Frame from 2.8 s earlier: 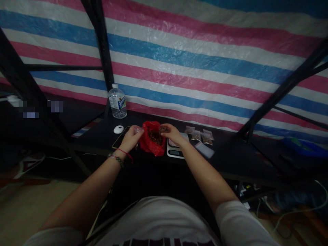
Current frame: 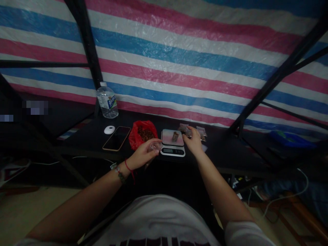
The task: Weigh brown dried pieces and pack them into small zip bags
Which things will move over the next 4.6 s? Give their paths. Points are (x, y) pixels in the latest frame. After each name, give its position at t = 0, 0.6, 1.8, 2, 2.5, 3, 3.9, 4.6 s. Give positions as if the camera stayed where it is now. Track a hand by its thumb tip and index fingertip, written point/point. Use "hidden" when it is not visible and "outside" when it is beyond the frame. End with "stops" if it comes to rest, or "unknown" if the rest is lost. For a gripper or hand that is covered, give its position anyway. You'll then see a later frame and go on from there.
small clear plastic cup: (175, 137) (175, 137) (175, 137) (175, 137) (175, 137) (172, 131) (162, 143) (176, 136)
small clear zip bag: (155, 147) (164, 164) (165, 157) (165, 151) (149, 133) (145, 133) (156, 145) (150, 149)
left hand: (160, 150)/(162, 142) (169, 171)/(172, 160) (170, 166)/(170, 148) (171, 157)/(170, 141) (155, 135)/(153, 130) (151, 133)/(149, 128) (165, 150)/(162, 141) (147, 137)/(161, 142)
right hand: (184, 135)/(186, 127) (164, 164)/(163, 169) (170, 155)/(165, 161) (165, 153)/(165, 153) (176, 130)/(179, 123) (169, 135)/(170, 126) (163, 146)/(159, 140) (174, 139)/(174, 131)

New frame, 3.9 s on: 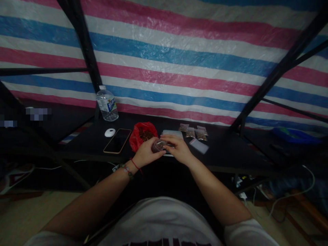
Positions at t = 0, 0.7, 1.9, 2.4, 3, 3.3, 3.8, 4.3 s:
small clear plastic cup: (161, 144) (176, 137) hidden hidden hidden hidden hidden hidden
small clear zip bag: (157, 147) (150, 151) (164, 144) (166, 149) (166, 150) (164, 151) (165, 154) (166, 148)
left hand: (165, 152)/(163, 142) (146, 139)/(162, 143) (168, 155)/(167, 155) (162, 145)/(162, 143) (160, 144)/(159, 145) (161, 144)/(160, 145) (164, 149)/(164, 149) (159, 143)/(158, 144)
right hand: (164, 147)/(159, 141) (174, 140)/(174, 132) (172, 141)/(170, 137) (169, 143)/(170, 143) (170, 143)/(171, 143) (167, 146)/(167, 145) (165, 148)/(165, 149) (172, 141)/(174, 143)

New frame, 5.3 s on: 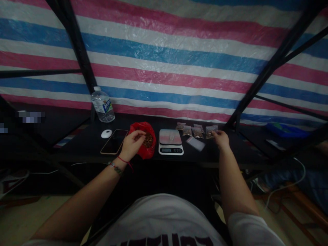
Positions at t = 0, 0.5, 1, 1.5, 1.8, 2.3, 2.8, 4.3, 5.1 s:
small clear zip bag: (211, 132) (209, 137) stops
small clear zip bag: hidden hidden (193, 143) (192, 142) (193, 142) (172, 144) (160, 142) (160, 149) (157, 152)
left hand: (145, 137)/(146, 135) (143, 137)/(144, 136) (143, 142)/(146, 141) (145, 141)/(146, 140) (144, 141)/(146, 140) (159, 149)/(162, 143) (158, 143)/(158, 147) (158, 152)/(159, 156) (164, 157)/(162, 148)
right hand: (212, 132)/(215, 132) (211, 131)/(216, 131) (189, 141)/(191, 137) (193, 143)/(192, 145) (195, 139)/(195, 140) (177, 138)/(173, 136) (162, 146)/(163, 140) (162, 152)/(163, 156) (160, 153)/(156, 151)

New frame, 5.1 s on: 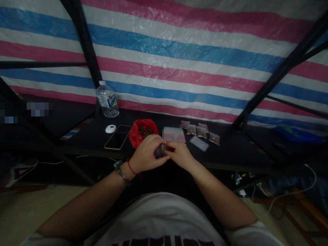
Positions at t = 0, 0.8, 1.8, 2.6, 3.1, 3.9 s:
small clear plastic cup: (175, 135) (175, 135) (175, 135) (165, 130) (153, 133) (149, 132)
small clear zip bag: (161, 150) (160, 144) (160, 153) (141, 143) (132, 138) (132, 135)
left hand: (168, 156)/(167, 146) (159, 145)/(159, 131) (165, 164)/(166, 147) unknown
right hand: (164, 151)/(160, 149) (166, 149)/(162, 141) (159, 156)/(157, 154) (164, 133)/(164, 127) (155, 135)/(152, 136) (148, 137)/(145, 134)

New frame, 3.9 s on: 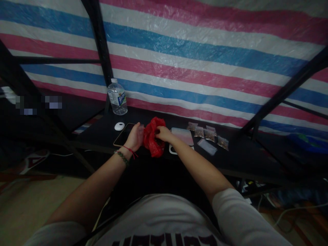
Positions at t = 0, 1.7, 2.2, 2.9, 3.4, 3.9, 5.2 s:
small clear plastic cup: (157, 132) (161, 130) (161, 131) (159, 129) (164, 128) (166, 130) (173, 127)
small clear zip bag: (140, 133) hidden (144, 132) (144, 132) (141, 130) hidden (147, 131)
right hand: (155, 136)/(153, 133) (161, 136)/(157, 130) (162, 135)/(160, 132) (157, 133)/(154, 130) (162, 133)/(162, 127) (165, 135)/(163, 129) (171, 132)/(172, 126)

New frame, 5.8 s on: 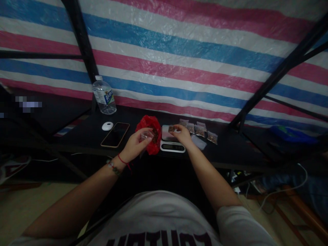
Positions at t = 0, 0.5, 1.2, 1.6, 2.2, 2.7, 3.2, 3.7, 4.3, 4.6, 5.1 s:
small clear zip bag: (146, 137) (151, 139) (159, 149) (163, 147) (162, 143) (159, 155) (148, 143) (143, 140) (147, 137) (147, 138) (149, 144)
red plastic bag of brown dried pieces: (149, 134) (149, 134) (149, 134) (149, 134) (149, 134) (149, 134) (144, 133) (139, 131) stops
left hand: (152, 138)/(153, 131) (156, 143)/(157, 133) (161, 159)/(163, 139) (154, 144)/(155, 138) (152, 136)/(151, 132) (163, 165)/(166, 145) (151, 146)/(147, 143) (147, 142)/(141, 138) (152, 142)/(150, 127) (152, 143)/(150, 131) (159, 155)/(154, 133)
right hand: (171, 132)/(173, 127) (175, 131)/(179, 125) (161, 152)/(158, 152) (168, 148)/(164, 148) (168, 149)/(165, 138) (157, 157)/(153, 156) (180, 134)/(177, 132) (185, 133)/(183, 131) (186, 133)/(184, 129) (185, 134)/(183, 130) (164, 151)/(164, 132)

